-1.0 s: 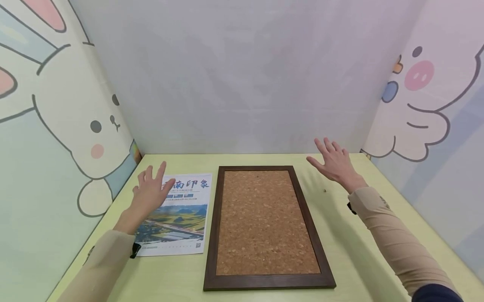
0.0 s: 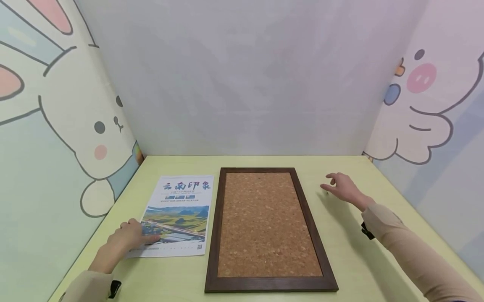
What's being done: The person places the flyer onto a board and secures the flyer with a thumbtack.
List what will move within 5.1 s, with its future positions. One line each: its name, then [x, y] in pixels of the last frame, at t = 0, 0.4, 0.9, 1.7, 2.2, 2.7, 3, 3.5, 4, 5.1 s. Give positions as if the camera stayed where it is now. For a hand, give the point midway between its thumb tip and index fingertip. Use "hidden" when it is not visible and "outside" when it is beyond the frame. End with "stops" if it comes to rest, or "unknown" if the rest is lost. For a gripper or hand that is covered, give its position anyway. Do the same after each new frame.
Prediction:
printed travel flyer: [175, 214] [178, 214] [180, 213] [179, 199] [182, 187] [189, 186] [191, 185] [197, 183] [204, 181] [234, 185]
left hand: [142, 238] [142, 233] [141, 233] [140, 224] [146, 214] [154, 212] [157, 211] [162, 208] [170, 205] [202, 212]
right hand: [327, 182] [330, 195] [329, 195] [329, 194] stops

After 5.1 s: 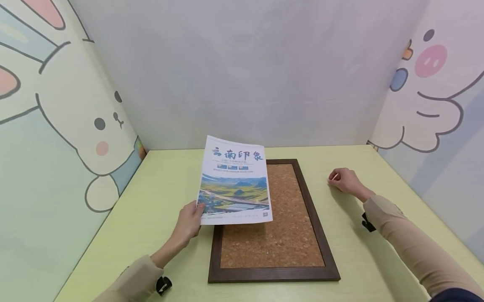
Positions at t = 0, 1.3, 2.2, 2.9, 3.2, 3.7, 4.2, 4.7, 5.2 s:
printed travel flyer: [234, 180] [263, 206] stops
small metal thumbtack: hidden [330, 184] [310, 170] [273, 165] [265, 167] stops
left hand: [203, 206] [236, 229] [242, 219] [247, 224] [246, 223] unknown
right hand: [333, 182] [333, 183] [313, 169] [274, 164] [267, 166] [264, 169] stops

